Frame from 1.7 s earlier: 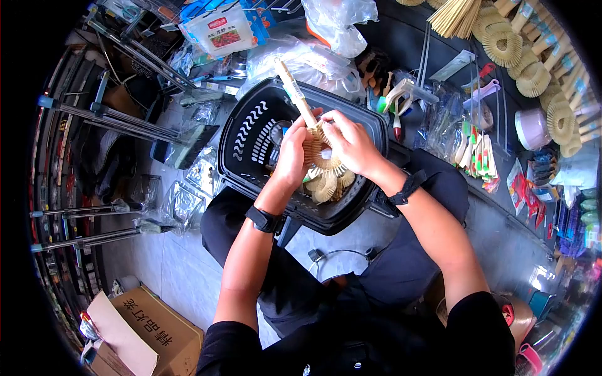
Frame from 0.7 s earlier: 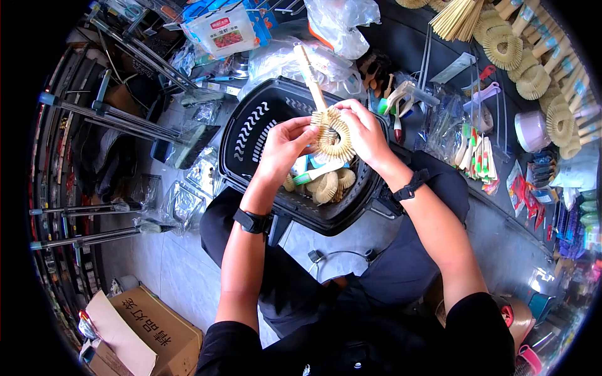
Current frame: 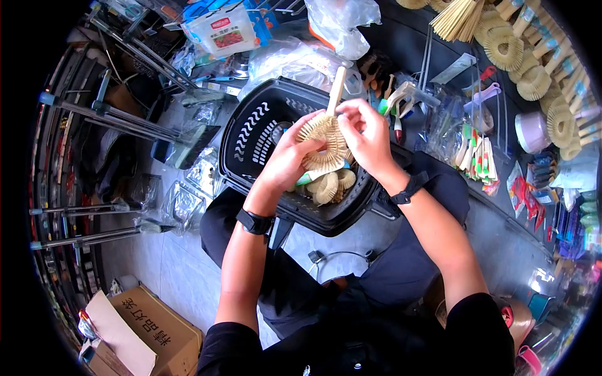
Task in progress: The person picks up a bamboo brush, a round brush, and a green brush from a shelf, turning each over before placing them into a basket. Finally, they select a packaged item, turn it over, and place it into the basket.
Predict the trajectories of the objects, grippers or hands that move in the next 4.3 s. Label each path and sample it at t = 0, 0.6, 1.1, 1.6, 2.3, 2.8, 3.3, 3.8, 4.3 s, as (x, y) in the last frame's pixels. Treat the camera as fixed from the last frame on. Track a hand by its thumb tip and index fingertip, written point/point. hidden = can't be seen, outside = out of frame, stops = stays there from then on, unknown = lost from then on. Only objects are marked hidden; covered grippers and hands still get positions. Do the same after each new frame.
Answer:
round bristle brush with wooden handle: (326, 130) (327, 134) (327, 169) (326, 157) (338, 160) hidden hidden hidden hidden
round bristle brush with wooden handle: (538, 77) (538, 77) (538, 77) (538, 77) (538, 77) (538, 77) (538, 77) (544, 66) (549, 81)
left hand: (324, 138)/(327, 115) (322, 150)/(319, 131) (324, 173)/(319, 168) (332, 173)/(329, 159) (338, 176)/(343, 162) (346, 177)/(358, 167) (393, 170)/(403, 160) (526, 129)/(530, 114) (534, 94)/(529, 75)
right hand: (339, 118)/(337, 111) (331, 133)/(329, 121) (333, 178)/(332, 159) (332, 168)/(333, 158) (390, 170)/(380, 140) unknown

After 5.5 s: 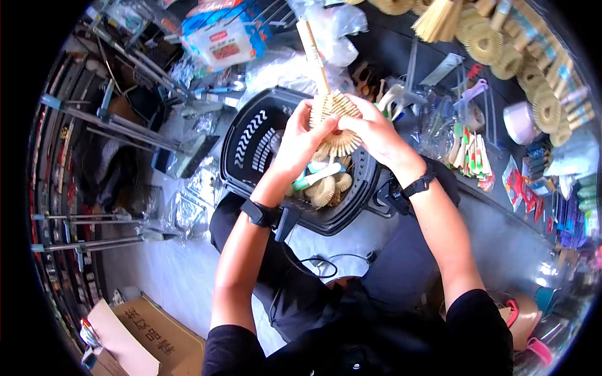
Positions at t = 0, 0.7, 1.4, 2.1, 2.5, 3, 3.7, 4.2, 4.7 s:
round bristle brush with wooden handle: (330, 105) (324, 111) (323, 113) (321, 112) (318, 108) (319, 109) (317, 114) (322, 117) (322, 112)
left hand: (336, 117)/(331, 109) (328, 131)/(323, 110) (317, 132)/(316, 109) (311, 132)/(313, 111) (311, 124)/(311, 107) (314, 123)/(309, 113) (318, 123)/(324, 115) (322, 121)/(328, 121) (320, 125)/(322, 118)
right hand: (336, 121)/(326, 102) (330, 123)/(321, 105) (337, 125)/(327, 107) (341, 120)/(332, 109) (340, 119)/(334, 107) (339, 122)/(334, 106) (337, 121)/(341, 108) (330, 123)/(332, 117) (335, 116)/(335, 111)

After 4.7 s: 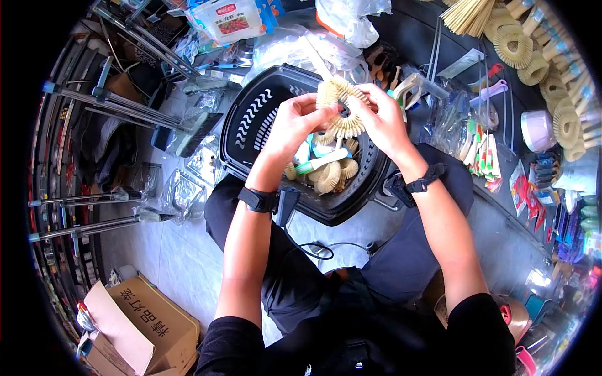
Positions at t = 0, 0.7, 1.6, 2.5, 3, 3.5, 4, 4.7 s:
round bristle brush with wooden handle: (337, 95) (336, 91) (336, 91) (326, 108) (326, 104) (324, 110) stops
left hand: (334, 109)/(336, 101) (327, 107)/(331, 95) (326, 106)/(331, 92) (323, 113)/(330, 109) (314, 111)/(327, 104) (323, 116)/(325, 110) (322, 115)/(323, 109) (322, 117)/(318, 107)
right hand: (351, 100)/(351, 95) (351, 97)/(350, 93) (351, 101)/(349, 93) (332, 128)/(331, 111) (338, 110)/(333, 104) (336, 116)/(332, 106) (335, 116)/(331, 105) (337, 119)/(337, 111)

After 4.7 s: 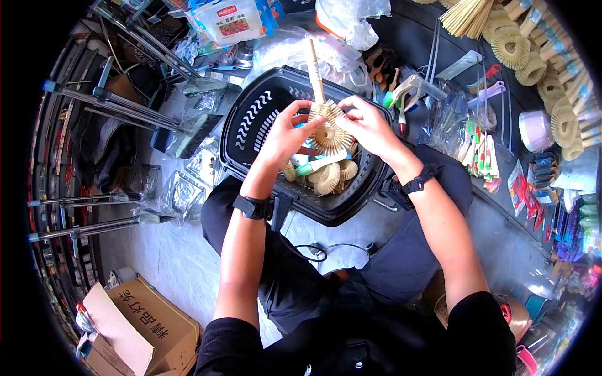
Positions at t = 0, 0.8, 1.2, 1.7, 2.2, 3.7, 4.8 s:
round bristle brush with wooden handle: (325, 113) (331, 141) (336, 157) (336, 141) (339, 130) (345, 132) (345, 132)
left hand: (322, 118)/(318, 109) (329, 140)/(323, 143) (337, 157)/(330, 165) (339, 154)/(338, 154) (346, 153)/(353, 146) (357, 112)/(359, 125) outside
right hand: (338, 120)/(337, 112) (342, 139)/(343, 139) (342, 157)/(349, 155) (347, 146)/(352, 133) (349, 150)/(347, 142) (387, 113)/(391, 119) outside

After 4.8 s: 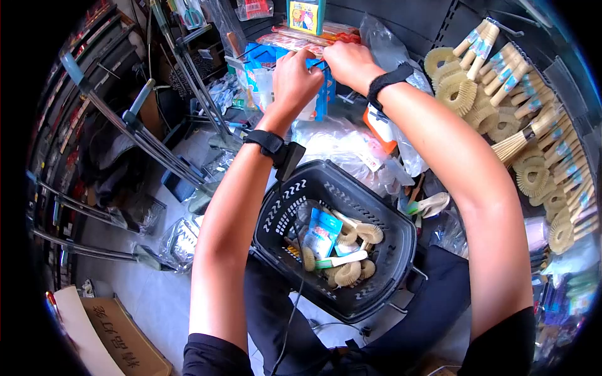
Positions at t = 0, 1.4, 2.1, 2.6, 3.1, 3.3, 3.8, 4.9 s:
orange patterned item in plastic packet: (299, 43) (395, 249) (387, 239) (395, 236) (403, 242) (390, 235) stops
left hand: (312, 68)/(312, 56) (383, 262)/(376, 238) (365, 244)/(367, 231) (372, 241)/(372, 232) (400, 262)/(404, 239) (380, 250)/(390, 231) (371, 241)/(380, 229) (373, 238)/(370, 236)
right hand: (333, 60)/(333, 56) (411, 259)/(411, 255) (406, 252)/(406, 249) (415, 246)/(412, 244) (403, 254)/(399, 251) (418, 240)/(418, 237) (408, 243)/(406, 244) (404, 239)/(402, 239)

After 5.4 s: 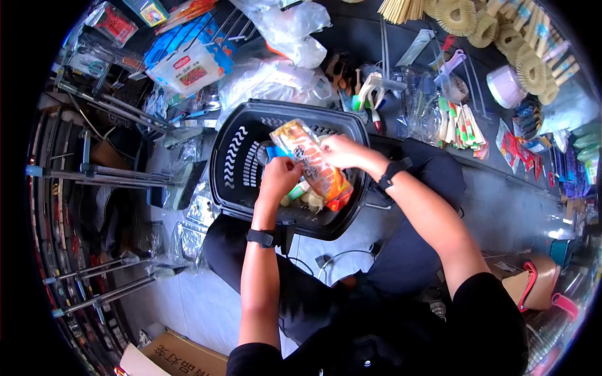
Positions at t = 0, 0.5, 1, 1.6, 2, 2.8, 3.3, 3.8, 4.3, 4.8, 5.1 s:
orange patterned item in plastic packet: (311, 164) (301, 170) (300, 170) (301, 174) stops
bamboo whisk pot brush: (400, 9) (400, 9) (400, 9) (400, 9) (400, 9) outside outside outside (271, 73) (262, 113) (278, 121)
left hand: (301, 165)/(294, 170) (296, 167)/(286, 159) (308, 173)/(302, 160) (335, 160)/(333, 154) (407, 60)/(406, 48) (419, 12)/(407, 2) (419, 29)/(407, 14) (398, 55)/(377, 32) (297, 112)/(292, 98) (260, 101)/(272, 102) (264, 103)/(280, 106)
right hand: (322, 155)/(327, 157) (321, 137)/(316, 129) (443, 345)/outside (473, 118)/(476, 102) (425, 24)/(433, 11) (420, 23)/(426, 9) (411, 44)/(421, 24) (376, 74)/(400, 40) (301, 130)/(299, 106) (298, 146)/(294, 101) (302, 141)/(299, 115)

